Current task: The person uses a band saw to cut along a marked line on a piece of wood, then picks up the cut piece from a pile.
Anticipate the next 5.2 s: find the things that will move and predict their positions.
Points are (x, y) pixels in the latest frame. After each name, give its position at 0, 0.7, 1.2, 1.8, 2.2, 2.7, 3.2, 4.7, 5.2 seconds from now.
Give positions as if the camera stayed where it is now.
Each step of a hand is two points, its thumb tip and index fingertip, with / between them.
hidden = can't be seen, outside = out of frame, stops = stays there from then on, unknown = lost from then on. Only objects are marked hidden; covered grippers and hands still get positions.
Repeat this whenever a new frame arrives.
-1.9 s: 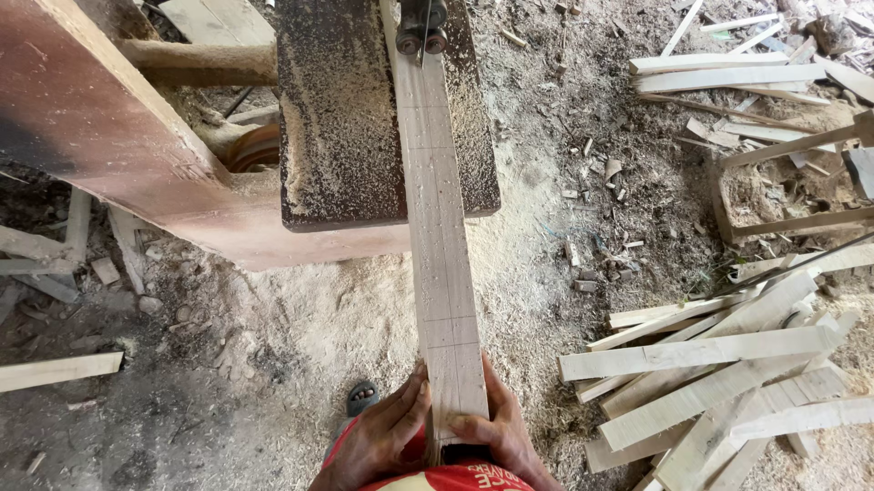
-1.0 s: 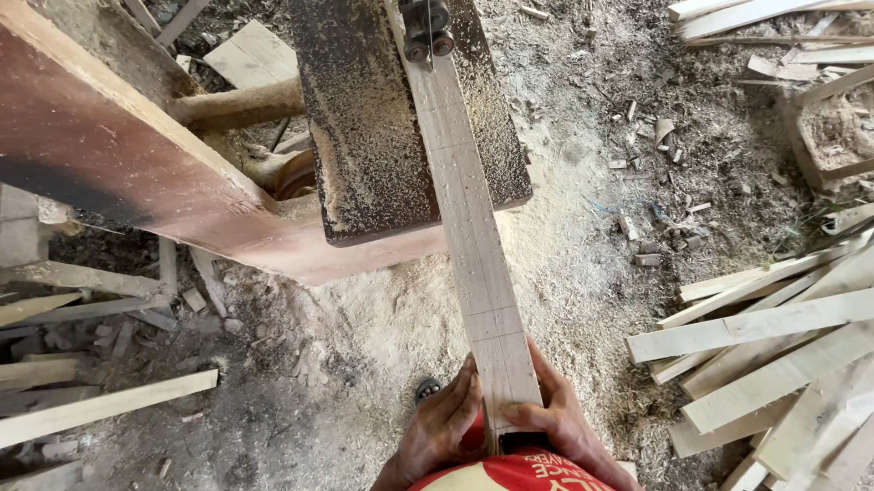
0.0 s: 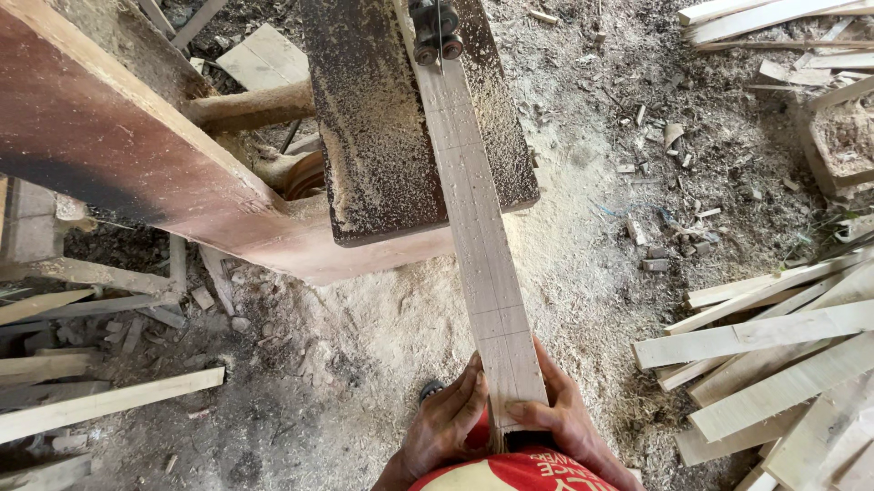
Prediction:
left hand: (504, 437)/(483, 370) (506, 437)/(485, 372) (496, 418)/(486, 375) (506, 432)/(479, 349) (510, 429)/(482, 351) (499, 407)/(488, 360) (498, 405)/(487, 359) (497, 419)/(484, 360) (500, 419)/(484, 360)
right hand: (523, 411)/(525, 337) (523, 414)/(528, 337) (528, 416)/(533, 339) (524, 382)/(523, 317) (528, 386)/(531, 325) (532, 392)/(534, 328) (532, 389)/(536, 327) (519, 393)/(533, 328) (519, 390)/(533, 328)

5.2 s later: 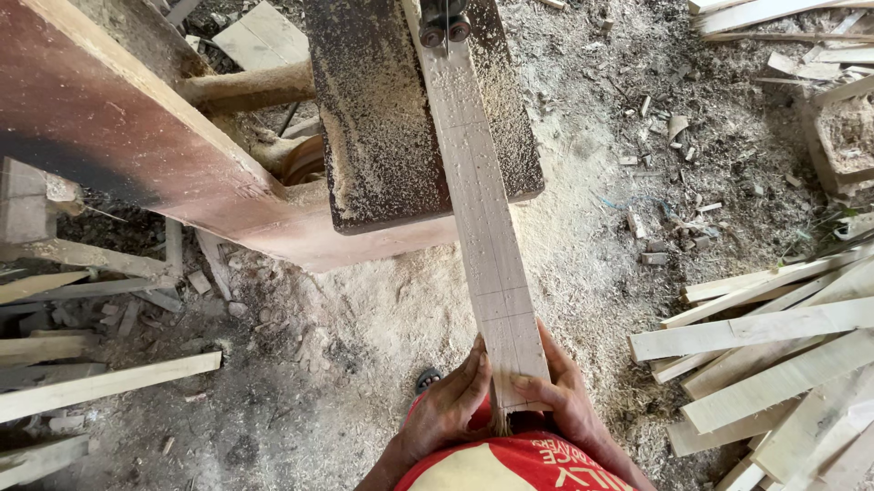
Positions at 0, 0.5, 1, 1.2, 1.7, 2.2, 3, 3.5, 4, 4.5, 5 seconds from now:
left hand: (499, 413)/(484, 353) (495, 409)/(485, 352) (502, 413)/(482, 352) (493, 395)/(483, 349) (497, 398)/(486, 345) (492, 387)/(484, 344) (519, 417)/(478, 331) (514, 415)/(481, 332) (517, 421)/(478, 332) (516, 420)/(481, 331) (516, 414)/(484, 328)
right hand: (520, 384)/(535, 322) (522, 385)/(533, 321) (523, 382)/(532, 318) (522, 383)/(535, 319) (523, 379)/(532, 317) (522, 378)/(533, 314) (518, 371)/(524, 308) (514, 370)/(517, 316) (516, 371)/(519, 316) (515, 370)/(519, 311) (521, 369)/(525, 310)

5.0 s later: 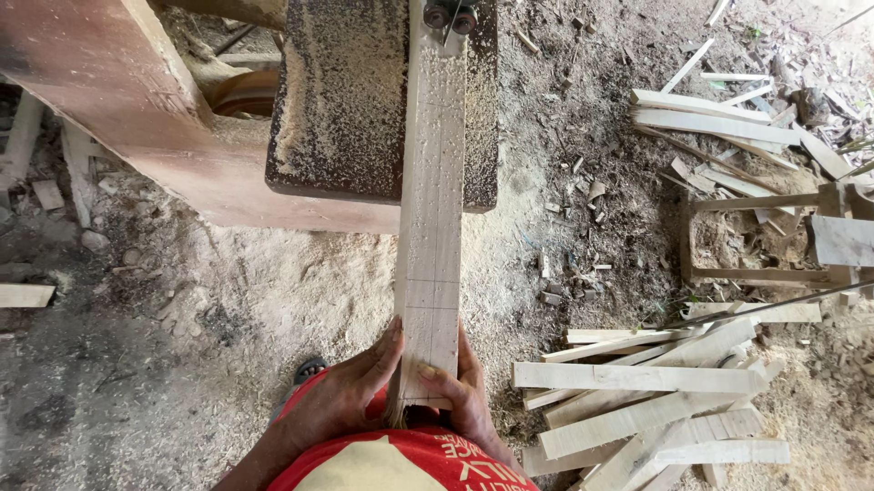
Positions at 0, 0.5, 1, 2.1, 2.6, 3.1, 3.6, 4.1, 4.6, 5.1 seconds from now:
long pale wooden plank with pencil marks: (432, 203) (432, 202) (432, 202) (435, 198) (434, 200) (435, 201) (434, 201) (436, 199) (438, 199) (420, 186)
right hand: (427, 375)/(436, 317) (430, 375)/(442, 315) (429, 374)/(446, 315) (429, 370)/(445, 313) (432, 373)/(446, 310) (432, 375)/(448, 312) (433, 373)/(447, 313) (432, 375)/(450, 309) (435, 371)/(450, 308) (418, 360)/(433, 299)

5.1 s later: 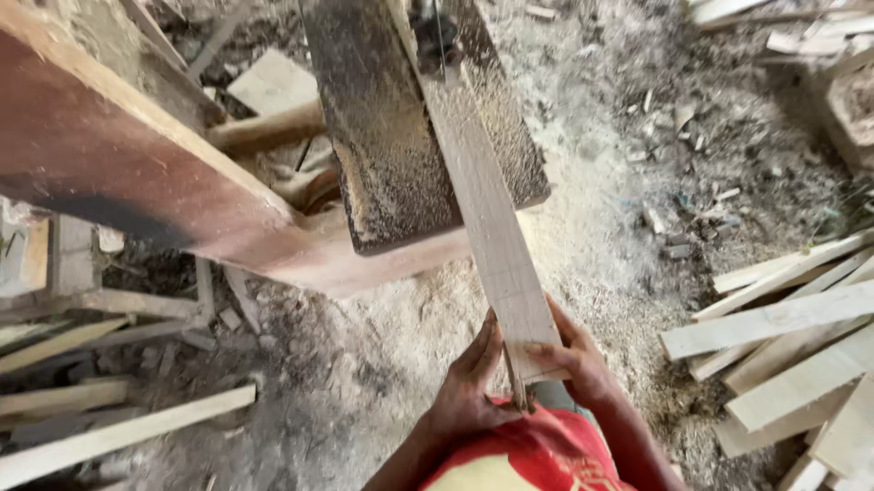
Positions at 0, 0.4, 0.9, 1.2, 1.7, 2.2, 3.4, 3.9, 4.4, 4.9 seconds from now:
long pale wooden plank with pencil marks: (485, 198) (503, 189) (488, 196) (490, 194) stops
left hand: (530, 408)/(493, 324) (542, 389)/(494, 325) (541, 419)/(495, 319) (533, 414)/(501, 324) (532, 409)/(502, 322) (535, 402)/(504, 318) (537, 410)/(501, 316) (538, 404)/(500, 312) (537, 402)/(500, 312) (535, 409)/(499, 312)
right hand: (535, 356)/(540, 295) (542, 346)/(552, 301) (552, 365)/(549, 312) (560, 362)/(557, 313) (560, 356)/(555, 310) (558, 356)/(559, 310) (553, 352)/(559, 306) stops

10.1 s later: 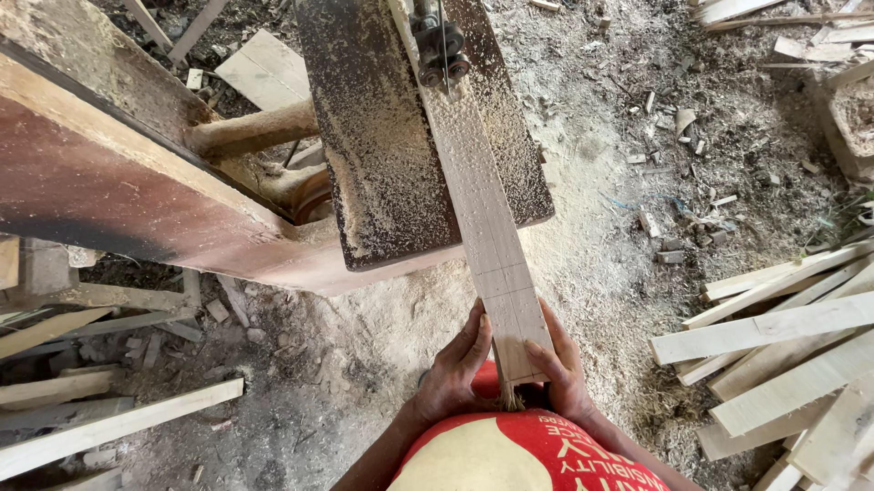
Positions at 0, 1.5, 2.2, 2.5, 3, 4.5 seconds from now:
right hand: (535, 351)/(536, 299) (538, 345)/(544, 306) (518, 375)/(534, 344) (528, 373)/(541, 331) (539, 349)/(547, 300) (541, 345)/(547, 301)

